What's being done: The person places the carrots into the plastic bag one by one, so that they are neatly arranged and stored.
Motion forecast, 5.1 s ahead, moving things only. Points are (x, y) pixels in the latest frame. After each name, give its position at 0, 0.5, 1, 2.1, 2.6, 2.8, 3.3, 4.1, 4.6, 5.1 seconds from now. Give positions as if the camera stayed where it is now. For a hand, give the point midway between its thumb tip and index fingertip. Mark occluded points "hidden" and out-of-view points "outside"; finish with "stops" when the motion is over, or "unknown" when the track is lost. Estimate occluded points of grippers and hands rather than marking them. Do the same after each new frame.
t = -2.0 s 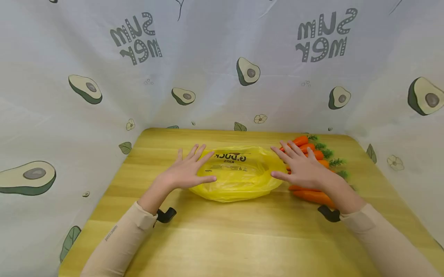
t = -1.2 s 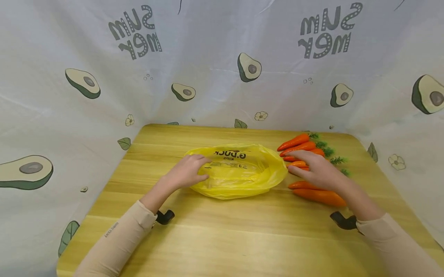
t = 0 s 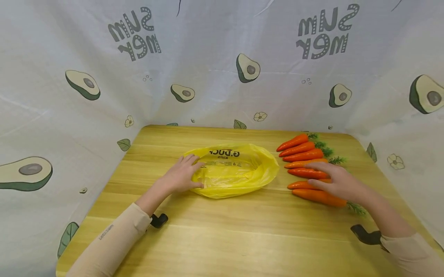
right hand: (315, 175) (319, 177) (327, 182) (331, 194) (332, 195) (332, 196) (332, 198) (332, 200) (330, 204) (330, 204)

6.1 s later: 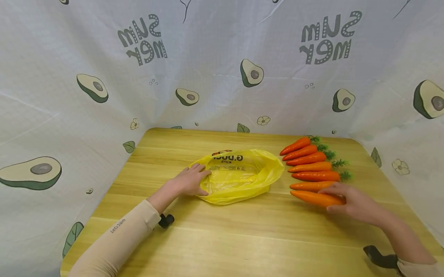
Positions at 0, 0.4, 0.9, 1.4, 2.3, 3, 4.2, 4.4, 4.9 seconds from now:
orange carrot: (318, 199) (313, 190) (298, 180) (277, 175) (240, 170) (238, 163) (233, 162) stops
right hand: (331, 202) (325, 194) (309, 185) (290, 178) (252, 173) (251, 166) (247, 163) stops

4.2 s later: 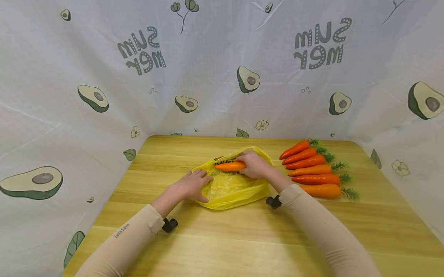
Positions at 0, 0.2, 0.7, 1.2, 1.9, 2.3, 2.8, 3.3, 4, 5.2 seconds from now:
right hand: (246, 167) (245, 166) (245, 167) (245, 166) (245, 164) (245, 164) (246, 166) (261, 160) (295, 167) (328, 185)

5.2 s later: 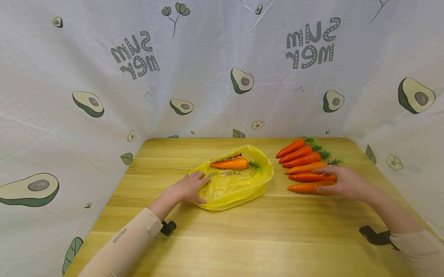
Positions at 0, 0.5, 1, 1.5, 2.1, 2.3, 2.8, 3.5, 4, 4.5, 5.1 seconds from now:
orange carrot: (312, 188) (312, 188) (313, 187) (314, 188) (315, 190) (315, 191) (315, 191) (312, 191) (307, 187) (297, 178) (277, 169)
right hand: (323, 182) (329, 184) (331, 186) (332, 188) (334, 192) (333, 193) (333, 193) (331, 192) (326, 187) (316, 178) (295, 169)

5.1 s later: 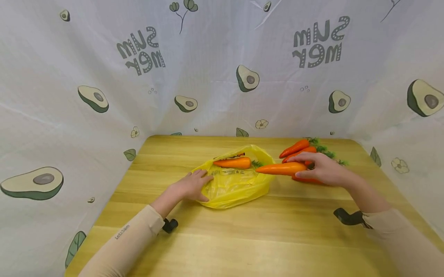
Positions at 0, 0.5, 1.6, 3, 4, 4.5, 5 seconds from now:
orange carrot: (283, 169) (263, 165) (240, 161) (234, 169) stops
right hand: (299, 170) (280, 165) (255, 160) (248, 168) (248, 170) (249, 171) (256, 170)

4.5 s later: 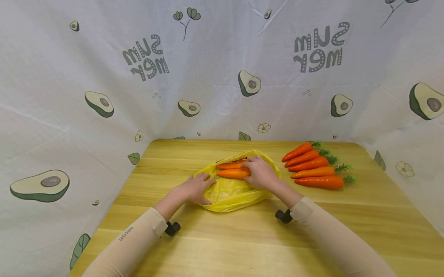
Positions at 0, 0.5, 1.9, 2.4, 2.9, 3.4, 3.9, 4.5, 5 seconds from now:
right hand: (251, 174) (258, 173) (313, 174) (325, 176) (334, 176) (339, 178) (340, 181) (341, 184) (341, 185)

